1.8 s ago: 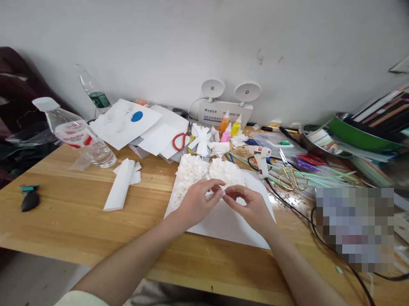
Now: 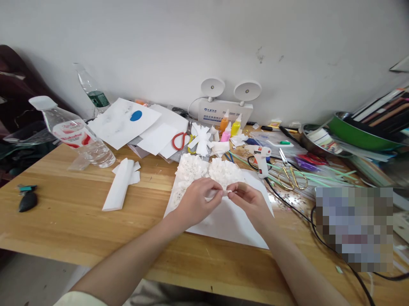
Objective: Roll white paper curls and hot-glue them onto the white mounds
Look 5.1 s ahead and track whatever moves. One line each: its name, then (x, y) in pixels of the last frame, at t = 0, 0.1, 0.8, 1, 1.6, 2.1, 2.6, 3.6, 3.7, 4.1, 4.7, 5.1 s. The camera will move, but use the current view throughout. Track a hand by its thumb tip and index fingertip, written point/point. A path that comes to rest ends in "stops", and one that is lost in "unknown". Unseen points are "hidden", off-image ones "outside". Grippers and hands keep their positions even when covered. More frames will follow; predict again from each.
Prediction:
left hand: (222, 193)/(224, 194) (221, 192)/(223, 193) (222, 191)/(226, 192) (220, 192)/(227, 192) (218, 199)/(236, 189) (218, 198)/(233, 188) (223, 195)/(226, 182) (221, 192)/(225, 194) stops

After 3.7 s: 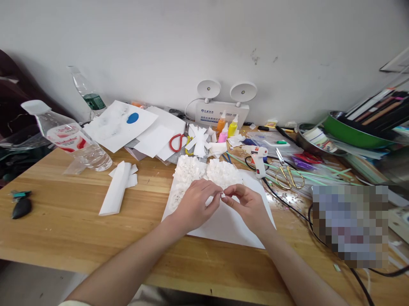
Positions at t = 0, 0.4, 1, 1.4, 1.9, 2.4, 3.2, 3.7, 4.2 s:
left hand: (219, 194)/(224, 196) (219, 197)/(225, 195) (219, 197)/(225, 194) (221, 197)/(224, 195) (219, 197)/(222, 196) (226, 235)/(225, 230) (226, 245)/(224, 241) (228, 248)/(225, 243) (221, 198)/(225, 201)
right hand: (224, 197)/(225, 195) (223, 196)/(226, 192) (226, 195)/(224, 192) (226, 194)/(226, 192) (227, 196)/(226, 190) (224, 205)/(219, 204) (223, 200)/(227, 210) (228, 194)/(231, 203) (225, 204)/(225, 193)

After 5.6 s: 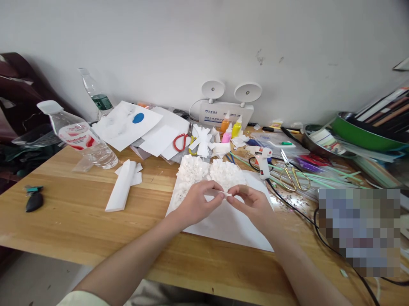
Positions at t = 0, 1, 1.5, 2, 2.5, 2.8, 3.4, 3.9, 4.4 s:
left hand: (224, 193)/(226, 197) (222, 198)/(232, 194) (222, 195)/(228, 184) (224, 194)/(227, 185) (224, 194)/(225, 196) (224, 193)/(225, 195) (222, 193)/(230, 194) (222, 196)/(232, 188) (218, 191)/(224, 192)

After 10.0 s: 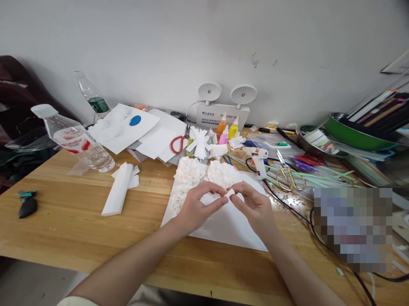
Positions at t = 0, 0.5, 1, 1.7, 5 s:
small white paper curl: (229, 194) (229, 193) (229, 194) (227, 196) (212, 180)
left hand: (228, 199)/(227, 197) (228, 196)/(226, 195) (226, 198)/(227, 198) (229, 202)/(227, 196) (212, 182)/(209, 178)

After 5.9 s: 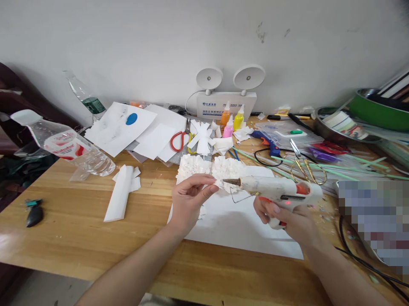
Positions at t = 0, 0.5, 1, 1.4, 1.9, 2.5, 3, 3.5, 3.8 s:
white hot glue gun: (278, 192) (278, 193) (277, 194) (276, 192) (270, 185) (267, 148) (265, 149) (269, 154) (269, 154)
small white paper curl: (219, 184) (217, 182) (216, 182) (216, 182) (214, 179) (197, 171) (178, 194) hidden hidden
left hand: (216, 188)/(213, 183) (214, 186)/(210, 182) (214, 186)/(210, 182) (213, 186)/(209, 182) (210, 181)/(207, 178) (194, 173)/(192, 170) (176, 198)/(179, 198) (188, 196)/(192, 207) (191, 197)/(191, 210)

